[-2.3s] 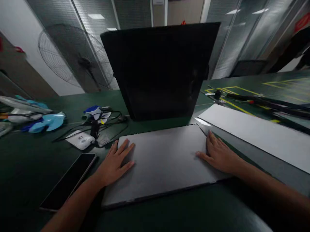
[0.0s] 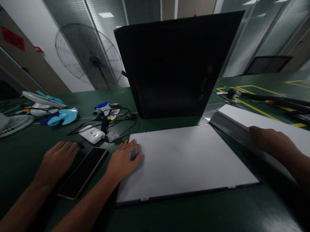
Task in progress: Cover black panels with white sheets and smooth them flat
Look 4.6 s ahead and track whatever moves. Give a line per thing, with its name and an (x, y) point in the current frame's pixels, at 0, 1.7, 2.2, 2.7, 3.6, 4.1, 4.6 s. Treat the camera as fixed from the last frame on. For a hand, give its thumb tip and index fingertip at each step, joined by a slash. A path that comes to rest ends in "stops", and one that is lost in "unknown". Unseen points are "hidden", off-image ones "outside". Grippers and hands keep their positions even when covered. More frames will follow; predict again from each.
opaque white sheet: (266, 130) (181, 162) (181, 162) (181, 162) hidden hidden hidden
clear glossy film: hidden (259, 135) (265, 136) (228, 144) (182, 159) stops
left hand: (140, 154)/(141, 146) (140, 153)/(140, 142) (136, 152)/(138, 142) (135, 149)/(137, 140) (132, 155)/(137, 141) (136, 153)/(137, 141) (138, 154)/(138, 142)

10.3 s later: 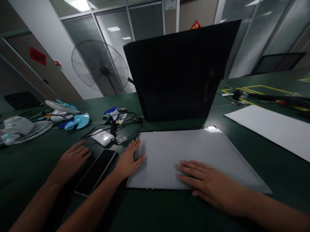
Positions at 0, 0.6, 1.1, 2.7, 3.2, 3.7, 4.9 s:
white sheet: (274, 129) (272, 129) hidden (193, 159) (193, 159) (193, 159) hidden
thin white sheet: hidden hidden (241, 119) (241, 119) (224, 138) (216, 147) (190, 158)
left hand: (145, 156)/(140, 141) (142, 155)/(145, 144) (145, 155)/(144, 143) (144, 154)/(146, 144) (144, 155)/(145, 144) (145, 153)/(145, 144) (144, 155)/(148, 145)
right hand: (195, 192)/(178, 177) (258, 133)/(263, 133) unknown

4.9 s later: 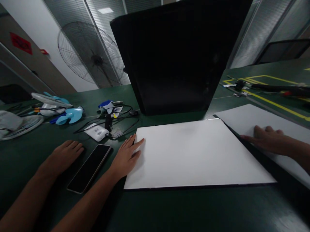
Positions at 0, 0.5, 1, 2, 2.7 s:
thin white sheet: (266, 132) (238, 138) (202, 147) (189, 156) (190, 154)
left hand: (140, 151)/(143, 140) (139, 151)/(143, 140) (137, 148)/(138, 137) (139, 155)/(139, 140) (142, 151)/(141, 141)

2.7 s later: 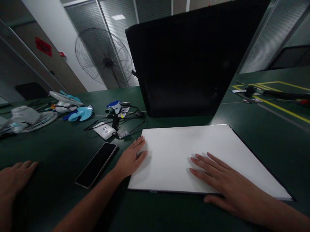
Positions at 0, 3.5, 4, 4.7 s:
black flat panel: hidden (201, 185) (194, 171) (194, 171)
glossy translucent film: hidden (282, 158) (282, 158) (259, 146)
left hand: (147, 152)/(147, 142) (135, 139)/(141, 137) (144, 149)/(145, 140) (148, 153)/(148, 140)
right hand: (207, 199)/(191, 172) outside/(195, 219) (236, 136)/(235, 126) (241, 137)/(238, 131)

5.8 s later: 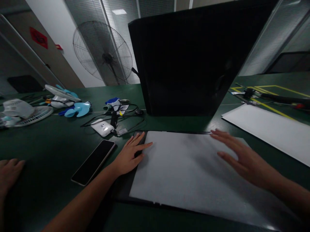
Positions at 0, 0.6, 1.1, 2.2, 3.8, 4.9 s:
glossy translucent film: (199, 173) (189, 169) (189, 169) hidden hidden hidden
thin white sheet: (271, 129) (281, 129) hidden (196, 169) (194, 172) hidden
thin white sheet: hidden hidden hidden (275, 129) hidden (197, 169)
right hand: (222, 155)/(213, 137) (259, 135)/(259, 135) unknown

